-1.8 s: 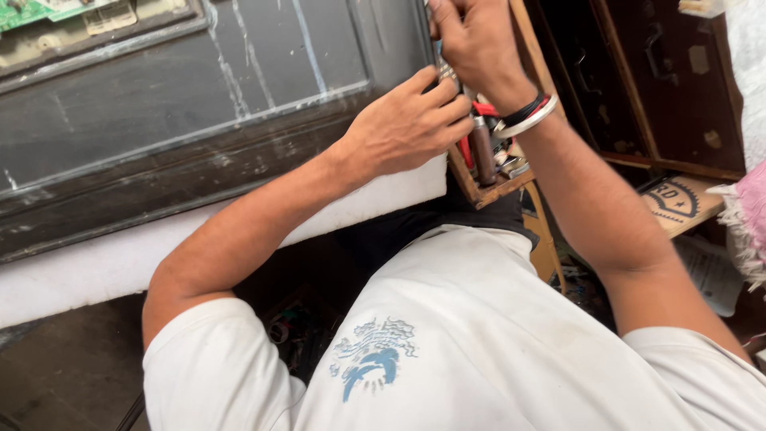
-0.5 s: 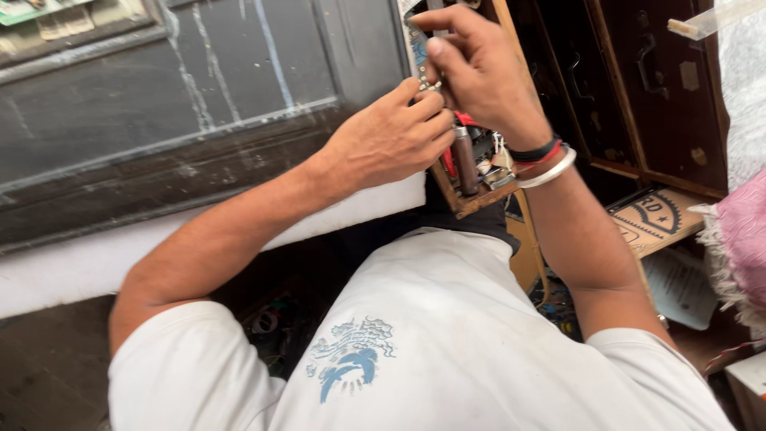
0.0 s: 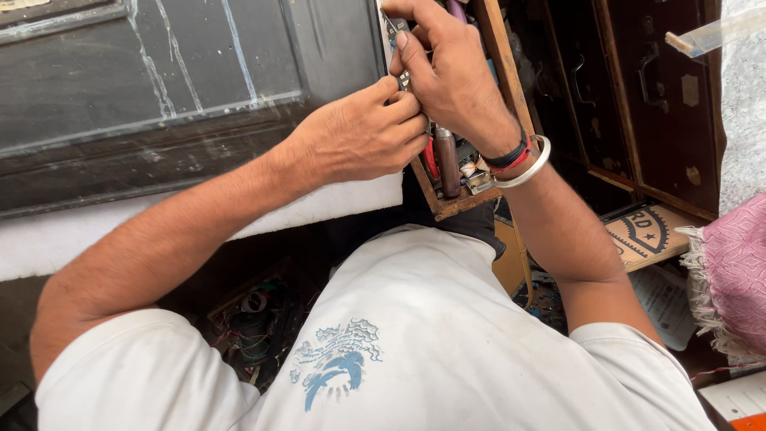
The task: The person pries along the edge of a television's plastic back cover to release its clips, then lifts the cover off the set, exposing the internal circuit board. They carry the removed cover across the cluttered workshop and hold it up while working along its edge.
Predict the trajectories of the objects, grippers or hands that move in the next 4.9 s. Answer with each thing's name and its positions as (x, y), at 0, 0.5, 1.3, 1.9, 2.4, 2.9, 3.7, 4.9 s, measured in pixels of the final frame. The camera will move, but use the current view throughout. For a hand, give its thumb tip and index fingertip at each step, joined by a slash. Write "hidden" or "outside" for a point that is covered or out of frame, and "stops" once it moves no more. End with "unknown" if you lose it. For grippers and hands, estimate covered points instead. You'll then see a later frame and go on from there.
television with dark grey plastic back: (174, 93) (173, 92) (136, 74) (121, 66) (132, 71) (134, 69) (80, 21) (179, 66)
small thin screwdriver: (393, 26) (385, 20) hidden hidden hidden hidden outside (399, 60)
left hand: (409, 135)/(391, 128) (408, 137)/(390, 123) (408, 143)/(394, 131) (406, 147)/(393, 135) (399, 146)/(394, 132) (399, 147)/(385, 139) (393, 142)/(391, 132) (410, 149)/(396, 137)
right hand: (403, 33)/(386, 5) (397, 31)/(387, 12) outside outside outside outside outside (399, 72)/(382, 63)

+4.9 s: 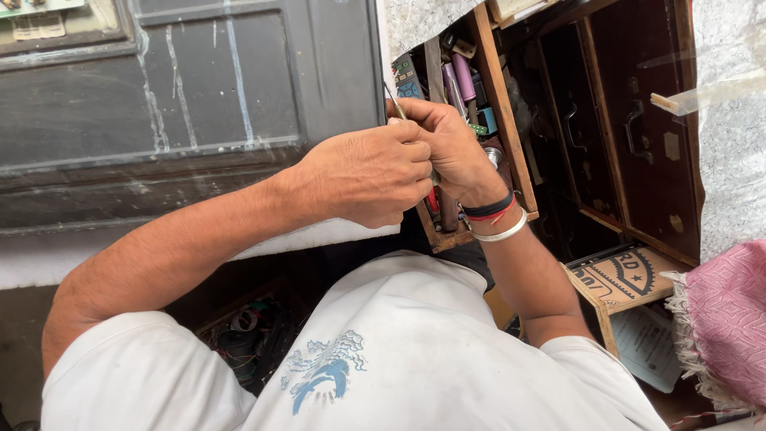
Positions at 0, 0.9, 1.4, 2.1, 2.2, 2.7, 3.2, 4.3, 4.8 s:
television with dark grey plastic back: (180, 102) (180, 100) (163, 99) (109, 85) (117, 88) (125, 103) (122, 98) (140, 69) (125, 79)
small thin screwdriver: (397, 107) (400, 108) (444, 19) outside hidden hidden hidden hidden hidden
left hand: (403, 192)/(390, 179) (402, 194)/(386, 179) (395, 189)/(384, 180) (394, 187)/(383, 180) (394, 190)/(383, 183) (394, 184)/(385, 186) (389, 185)/(386, 178) (391, 191)/(388, 182) (391, 191)/(387, 186)
right hand: (397, 118)/(380, 107) (394, 126)/(386, 118) (437, 42)/outside outside/(392, 3) (392, 0)/(405, 7) (407, 23)/(410, 28) (406, 9)/(409, 7) unknown

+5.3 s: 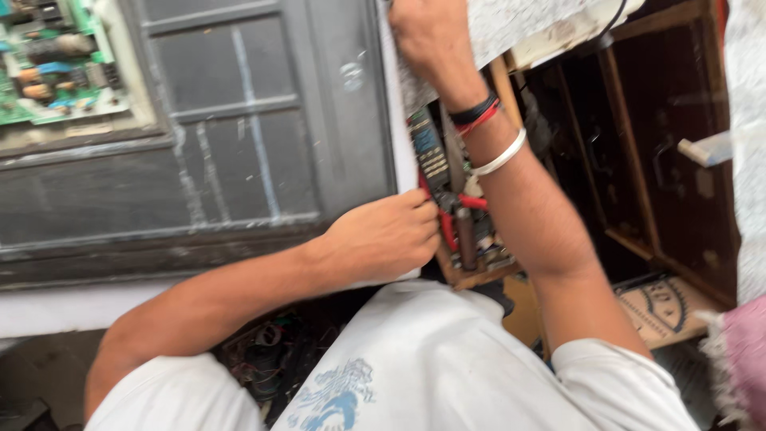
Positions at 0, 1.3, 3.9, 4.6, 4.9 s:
television with dark grey plastic back: (186, 132) (280, 155) (280, 174) (283, 180) (272, 182)
right hand: (396, 9)/(400, 14) (404, 54)/(403, 55) unknown

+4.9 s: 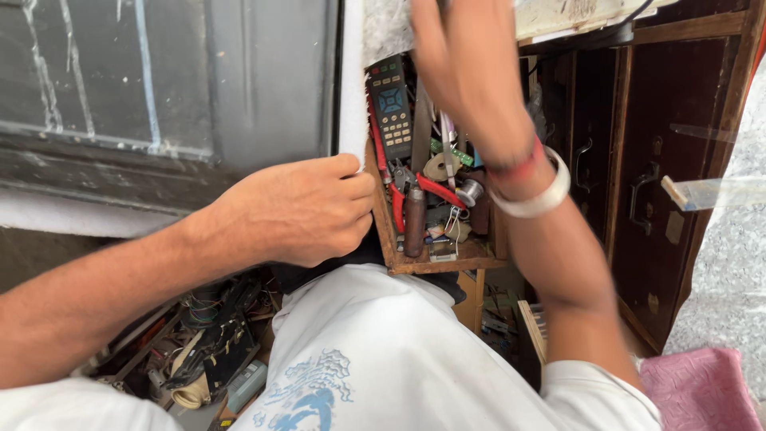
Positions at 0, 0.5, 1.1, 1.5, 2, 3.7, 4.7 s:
television with dark grey plastic back: (165, 96) (150, 126) (149, 112) (153, 113) (156, 120) (304, 220) (304, 195)
left hand: (342, 227)/(329, 213) (343, 228)/(331, 209) (339, 222)/(328, 208) (339, 222)/(330, 207) (343, 224)/(334, 204) (276, 238)/(256, 249) unknown
right hand: (427, 26)/(438, 6) (370, 126)/(362, 96) (346, 137)/(353, 50) (347, 146)/(357, 55) (364, 140)/(350, 92) (329, 207)/(333, 172) (310, 188)/(324, 190)

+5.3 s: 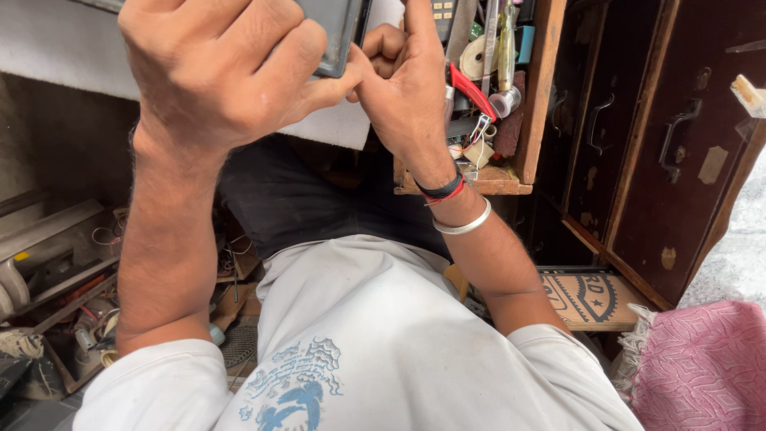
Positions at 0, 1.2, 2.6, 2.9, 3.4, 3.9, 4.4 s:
television with dark grey plastic back: (329, 26) outside outside outside outside outside outside
left hand: (302, 44)/(275, 53) (367, 72)/(320, 56) outside outside outside unknown
right hand: (348, 49)/outside (467, 1)/outside outside outside outside outside outside

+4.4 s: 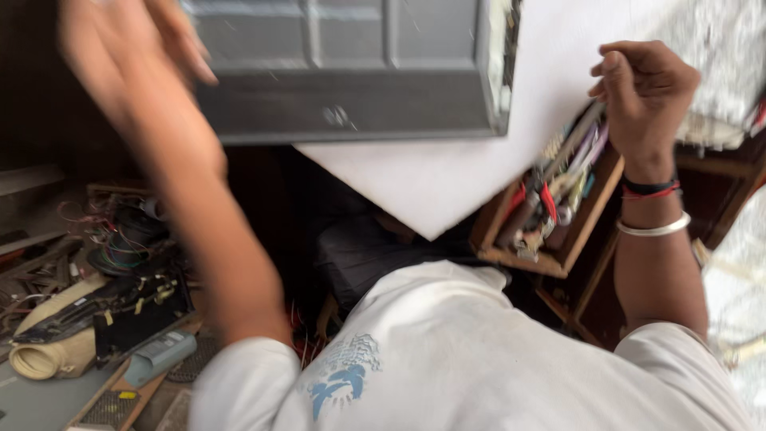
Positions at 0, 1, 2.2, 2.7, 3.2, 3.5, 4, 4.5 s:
television with dark grey plastic back: (347, 66) (327, 129) (312, 134) (315, 131) (305, 131) (318, 129) (332, 133) (341, 125)
small thin screwdriver: hidden (583, 191) (477, 144) (480, 143) (473, 146) (514, 148) (501, 142) (506, 143)
left hand: outside (360, 147)/(372, 134) (462, 145)/(471, 130) (475, 147)/(486, 139) (483, 147)/(493, 143) (483, 149)/(494, 145) (485, 150)/(492, 141) (484, 148)/(489, 139)
right hand: (617, 53)/(607, 50) (559, 177)/(585, 175) (513, 152)/(490, 144) (521, 157)/(494, 142) (507, 173)/(482, 140) (517, 153)/(488, 141) (551, 156)/(518, 139) (542, 152)/(509, 135)

